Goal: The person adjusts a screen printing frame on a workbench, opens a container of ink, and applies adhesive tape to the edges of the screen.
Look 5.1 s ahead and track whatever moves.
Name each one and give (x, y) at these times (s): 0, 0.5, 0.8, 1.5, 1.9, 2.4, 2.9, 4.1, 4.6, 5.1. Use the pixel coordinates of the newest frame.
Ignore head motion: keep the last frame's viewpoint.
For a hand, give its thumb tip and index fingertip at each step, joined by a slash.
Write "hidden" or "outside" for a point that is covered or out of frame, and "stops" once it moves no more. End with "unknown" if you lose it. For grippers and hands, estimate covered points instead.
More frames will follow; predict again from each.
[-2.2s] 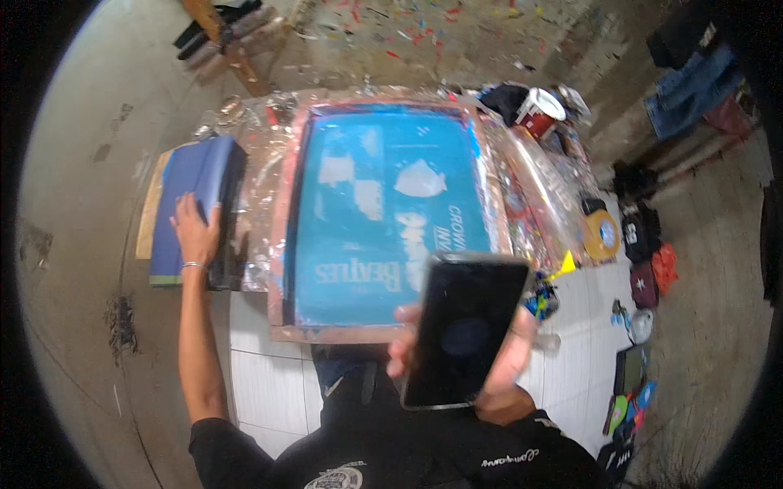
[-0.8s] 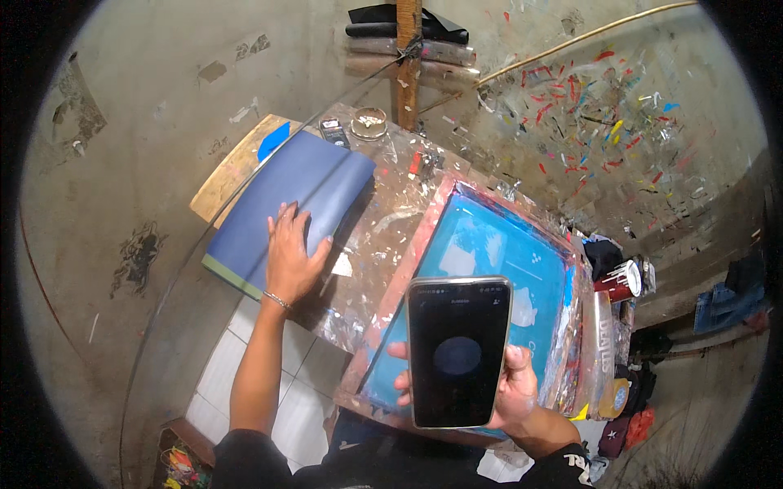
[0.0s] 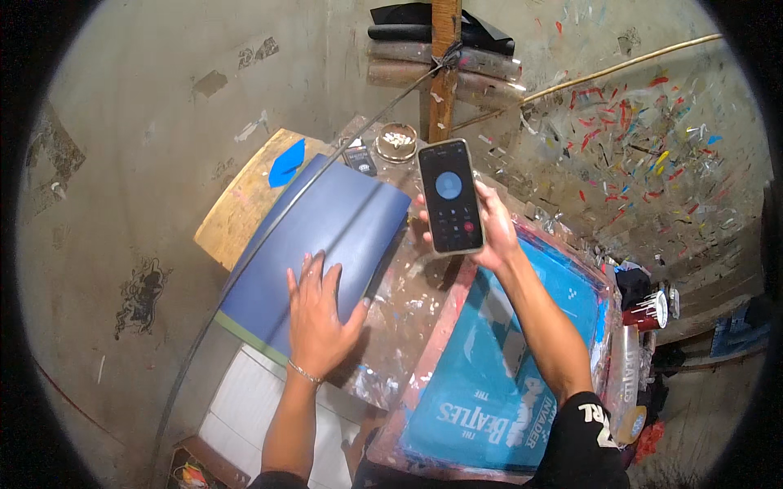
black smartphone: (450, 197) (420, 140) (412, 141) (405, 139) stops
stack of blue and green sheets: (316, 257) (316, 257) (316, 257) (316, 257) (316, 257) (316, 257) (316, 257) (360, 313) (309, 260) (316, 262)
left hand: (360, 303)/(335, 268) (361, 308)/(338, 269) (361, 309)/(338, 270) (359, 307)/(336, 270) (357, 303)/(332, 262) (356, 294)/(328, 254) (356, 299)/(330, 260) (333, 305)/(329, 262) (304, 289)/(299, 246) (362, 444)/(359, 440)
right hand: (478, 181)/(435, 181) (439, 126)/(407, 136) (429, 128)/(418, 138) (436, 128)/(450, 138) (536, 238)/(547, 212) (484, 220)/(499, 188) (440, 179)/(456, 173) outside/(530, 466) unknown

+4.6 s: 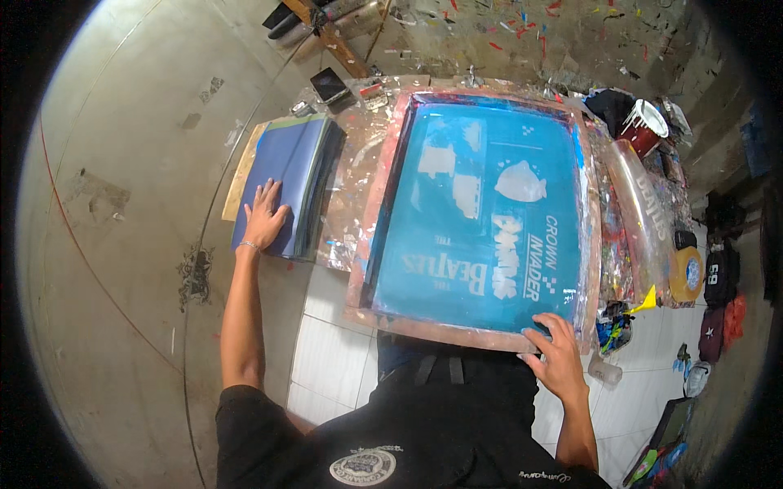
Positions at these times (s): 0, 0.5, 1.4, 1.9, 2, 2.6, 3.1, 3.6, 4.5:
blue screen printing frame: (489, 211) (488, 209) (480, 214) (477, 212) (479, 210) (461, 197) (473, 201) (476, 210) (483, 211)
left hand: (287, 206)/(278, 182) (310, 283)/(322, 292) (473, 344)/(477, 317) (460, 323)/(469, 328) (454, 318)/(465, 323) (435, 304)/(449, 306) (451, 314)/(457, 317) (453, 318)/(463, 324) (360, 315)/(387, 313)

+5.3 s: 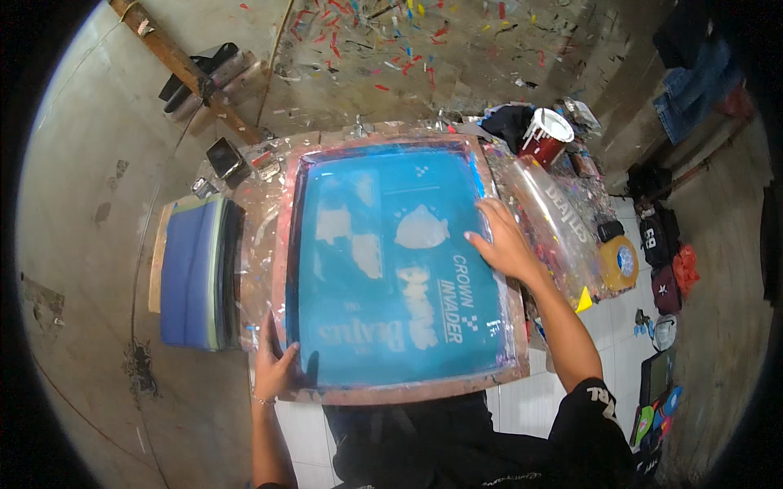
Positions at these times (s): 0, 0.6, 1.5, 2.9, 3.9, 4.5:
left hand: (295, 346)/(270, 311) (295, 352)/(271, 321) (291, 351)/(269, 326) (279, 348)/(258, 321) (277, 312)/(258, 281) (279, 302)/(259, 272)
right hand: (473, 234)/(481, 203) (381, 135)/(398, 139) (374, 137)/(394, 143) (383, 155)/(387, 128) (481, 260)/(493, 227) (468, 252)/(492, 217)

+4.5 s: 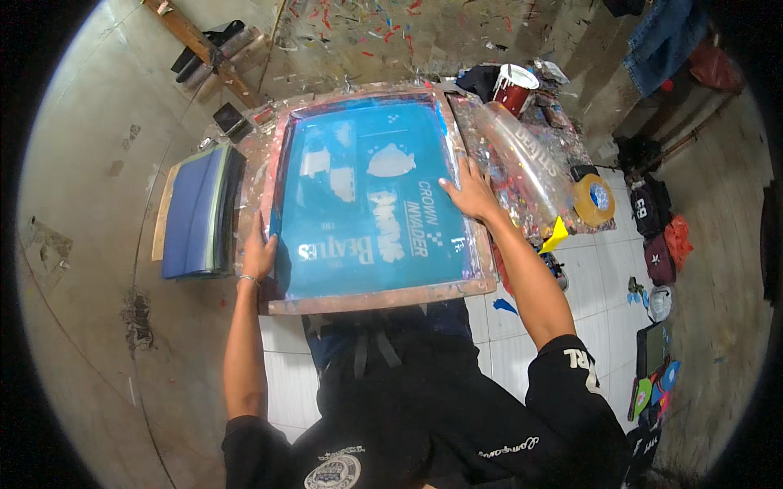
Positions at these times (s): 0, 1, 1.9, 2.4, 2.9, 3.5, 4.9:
metal hinge clamp: (263, 119) (263, 119) (263, 119) (263, 119) (258, 120) (251, 121) (374, 123)
left hand: (272, 236)/(256, 209) (269, 222)/(250, 202) (275, 229)/(256, 205) (284, 228)/(255, 212) (265, 134)/(265, 116) (244, 128)/(244, 119) (371, 152)/(382, 143)
right hand: (442, 183)/(464, 154) (441, 174)/(460, 151) (447, 183)/(467, 153) (453, 172)/(460, 142) (455, 184)/(453, 157) (448, 186)/(447, 161) (366, 128)/(363, 120)

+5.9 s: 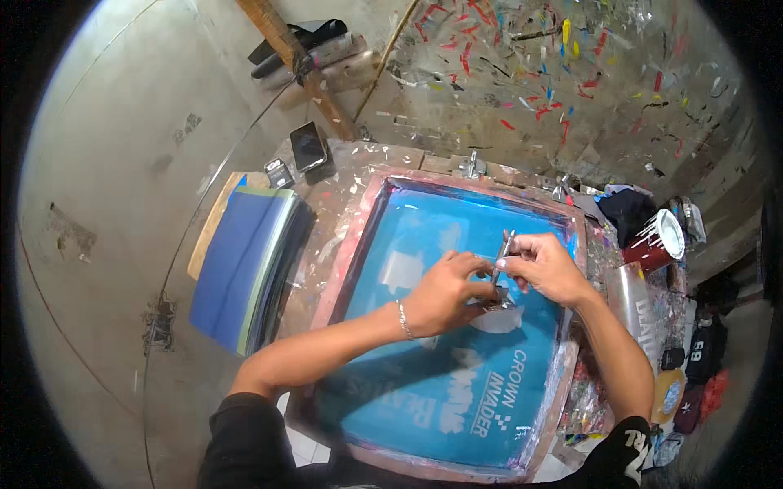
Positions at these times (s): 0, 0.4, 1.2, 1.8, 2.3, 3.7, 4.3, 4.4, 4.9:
metal hinge clamp: (500, 279) (489, 299) (480, 244) (499, 200) (506, 204) (517, 207) (521, 208) (521, 207) (515, 207)
left hand: (481, 307)/(494, 295) (463, 304)/(491, 280) (488, 282)/(493, 236) (502, 227)/(507, 176) (511, 226)/(507, 168) (492, 203)/(499, 182) (497, 204)/(504, 179) (497, 205)/(504, 180) (495, 208)/(498, 183)
right hand: (497, 264)/(504, 270) (511, 260)/(500, 246) (488, 229)/(492, 224) (508, 180)/(503, 178) (512, 166)/(510, 172) (520, 164)/(515, 170) (524, 164)/(519, 171) (522, 165)/(518, 172) (514, 165)/(511, 173)

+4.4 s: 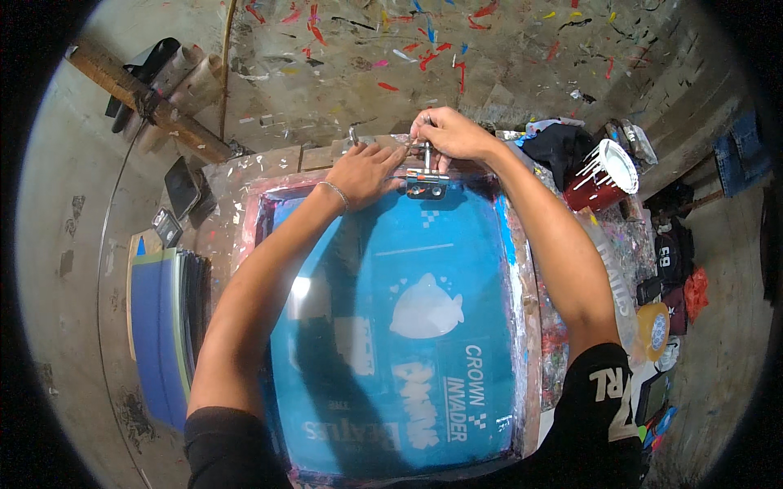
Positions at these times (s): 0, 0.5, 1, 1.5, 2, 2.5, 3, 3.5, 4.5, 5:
metal hinge clamp: (427, 178) (420, 179) (416, 179) (417, 179) (418, 183) (415, 185) (412, 184) (406, 174) stops
left hand: (398, 183)/(401, 153) (398, 187)/(395, 157) (389, 184)/(392, 140) (386, 185)/(394, 140) (391, 189)/(390, 136) (406, 208)/(387, 134) (385, 185)/(389, 130) (386, 186)/(389, 133) (379, 186)/(390, 129) (377, 188)/(386, 124)
right hand: (417, 130)/(414, 139) (408, 133)/(406, 142) (407, 134)/(410, 142) (405, 133)/(409, 132) (400, 131)/(408, 133) (399, 130)/(407, 133) (398, 129)/(405, 141) (406, 149)/(408, 124) (407, 174)/(411, 140) (396, 109)/(397, 118)

